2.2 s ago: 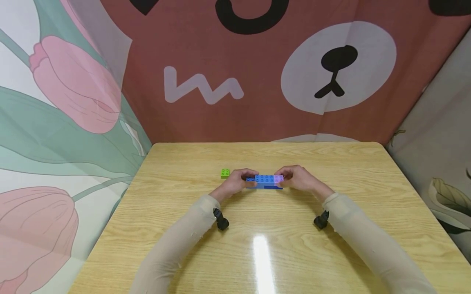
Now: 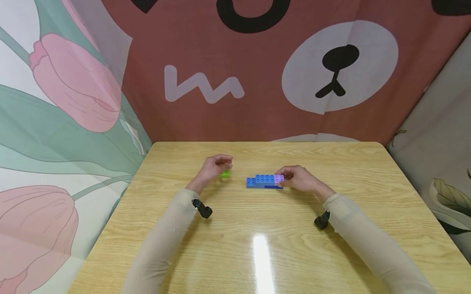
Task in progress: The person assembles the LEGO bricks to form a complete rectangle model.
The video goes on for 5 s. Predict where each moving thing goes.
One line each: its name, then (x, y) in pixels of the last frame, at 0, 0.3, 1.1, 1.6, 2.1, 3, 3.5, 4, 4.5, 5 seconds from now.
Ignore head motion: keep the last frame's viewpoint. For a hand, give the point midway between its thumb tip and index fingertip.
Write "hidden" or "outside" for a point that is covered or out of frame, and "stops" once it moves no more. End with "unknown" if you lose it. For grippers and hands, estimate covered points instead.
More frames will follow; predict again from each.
small lime green LEGO brick: (226, 174) (226, 174) (227, 172) (228, 173) (229, 172) (236, 173) (245, 174) (250, 177) stops
left hand: (234, 162) (229, 163) (229, 170) (230, 172) (231, 170) (239, 172) (248, 174) (253, 177) stops

